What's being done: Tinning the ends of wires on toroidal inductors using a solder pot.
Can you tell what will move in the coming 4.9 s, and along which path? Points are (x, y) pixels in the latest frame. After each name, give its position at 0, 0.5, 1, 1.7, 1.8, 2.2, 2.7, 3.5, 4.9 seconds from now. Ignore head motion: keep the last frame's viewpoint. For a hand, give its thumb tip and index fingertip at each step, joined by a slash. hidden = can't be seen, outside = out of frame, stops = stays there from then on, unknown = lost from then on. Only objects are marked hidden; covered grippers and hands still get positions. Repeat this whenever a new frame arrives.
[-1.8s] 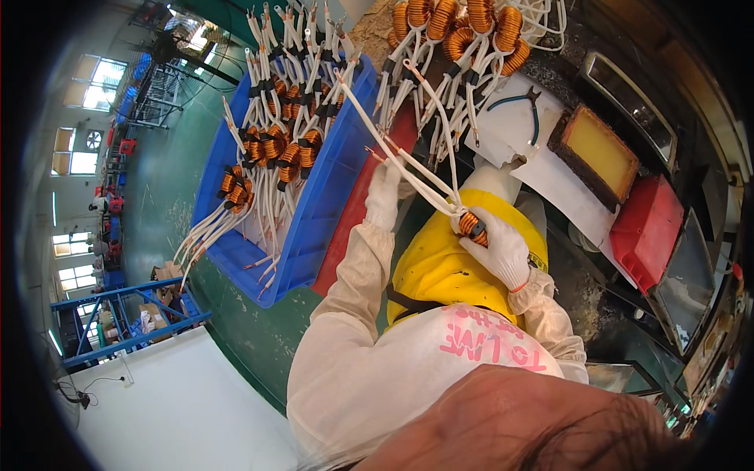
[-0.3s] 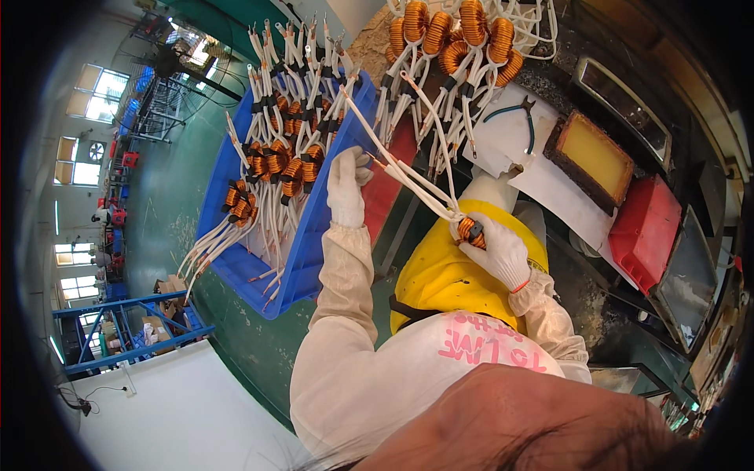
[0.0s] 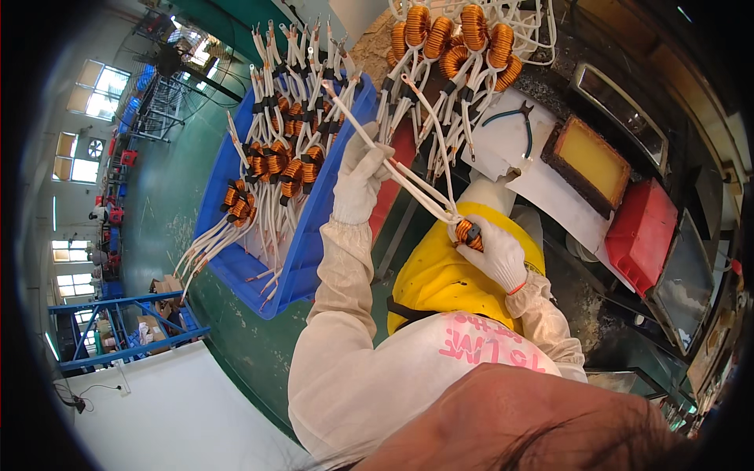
copper toroidal inductor with white leads: (469, 234) (467, 238) (467, 238) (476, 229) (475, 230) (472, 233) (474, 239) (534, 237) (663, 240)
left hand: (375, 152)/(374, 131) (399, 139)/(412, 130) (398, 123)/(400, 116) (422, 223)/(434, 233) (415, 223)/(428, 229) (356, 188)/(354, 184) (359, 172)/(377, 176) (399, 176)/(423, 194) (599, 217)/(604, 203)
right hand: (464, 247)/(473, 219) (463, 252)/(470, 223) (464, 250)/(471, 222) (469, 243)/(480, 217) (469, 244)/(479, 218) (466, 247)/(477, 220) (479, 263)/(486, 225) (523, 254)/(543, 224) (654, 254)/(666, 229)

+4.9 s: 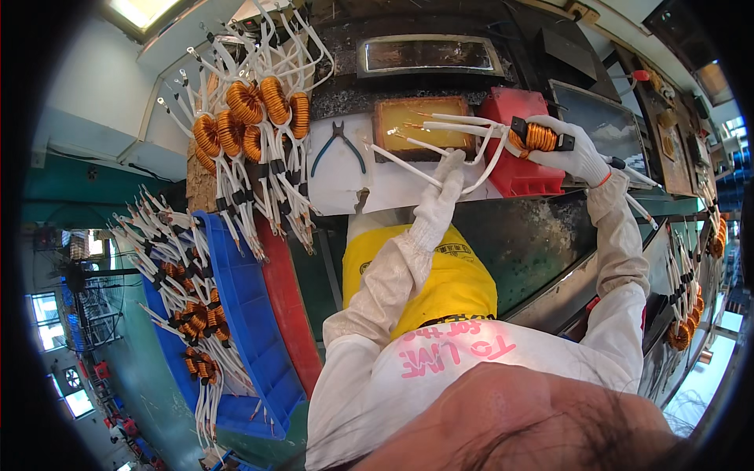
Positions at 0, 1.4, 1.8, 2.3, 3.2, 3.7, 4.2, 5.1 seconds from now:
copper toroidal inductor with white leads: (536, 138) (546, 139) (546, 137) (535, 114) (527, 100) stops
left hand: (455, 174)/(455, 155) (445, 139)/(467, 136) (451, 130)/(470, 128) (454, 81)/(465, 81) (447, 75)/(455, 72) (445, 72)/(454, 71) (444, 73)/(453, 74) (439, 75)/(454, 77)
right hand: (536, 157)/(531, 124) (542, 150)/(545, 122) (543, 147)/(546, 121) (526, 120)/(541, 100) (516, 104)/(532, 85) stops

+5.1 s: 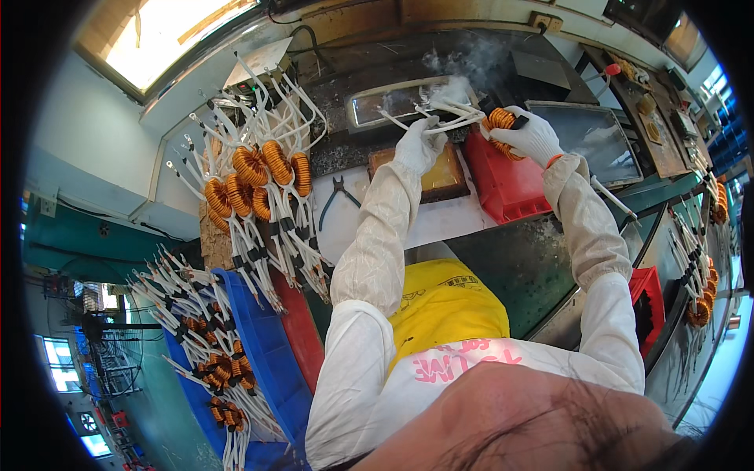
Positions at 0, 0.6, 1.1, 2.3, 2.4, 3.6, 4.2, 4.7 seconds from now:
copper toroidal inductor with white leads: (504, 126) (504, 126) (503, 126) (510, 131) (510, 132) (539, 170) (534, 163) (537, 160)
left hand: (422, 120)/(436, 119) (423, 119)/(434, 119) (423, 120)/(435, 119) (431, 120)/(442, 119) (431, 120)/(442, 120) (447, 134)/(469, 135) (439, 261)/(453, 255) (412, 273)/(428, 265)
right hand: (493, 134)/(505, 112) (493, 134)/(505, 112) (493, 133)/(505, 111) (500, 137)/(513, 117) (501, 138)/(514, 119) (524, 177)/(542, 157) (520, 170)/(540, 154) (524, 169)/(538, 160)

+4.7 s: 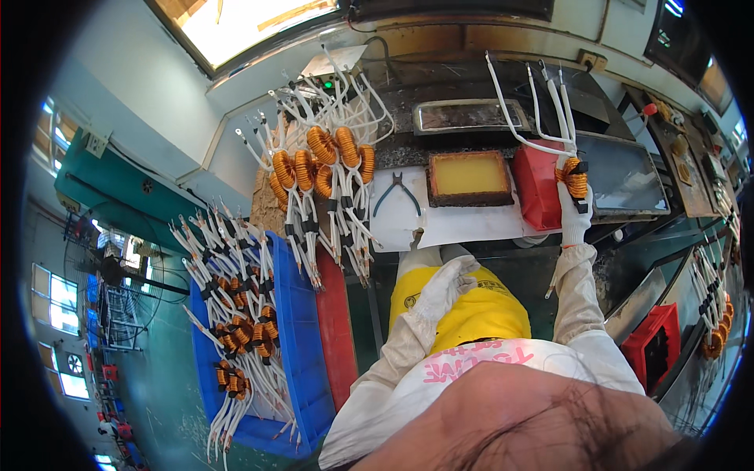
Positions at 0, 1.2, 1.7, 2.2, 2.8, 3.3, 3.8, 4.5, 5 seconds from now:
copper toroidal inductor with white leads: (575, 178) (561, 178) (440, 152) (289, 149) (312, 145) stops
left hand: (455, 263)/(470, 260) (514, 204)/(523, 201) (422, 149)/(436, 140) (296, 144)/(292, 140) (325, 144)/(303, 151) (323, 179)/(297, 173) (278, 296)/(247, 290) (293, 311)/(279, 312) (292, 311)/(277, 311)
right hand: (564, 185)/(576, 180) (565, 189)/(561, 177) (470, 176)/(457, 172) (550, 172)/(548, 167) (550, 179)/(550, 172) (549, 176)/(550, 171) (554, 175)/(554, 169) (553, 169)/(556, 164) (548, 159)/(549, 152)

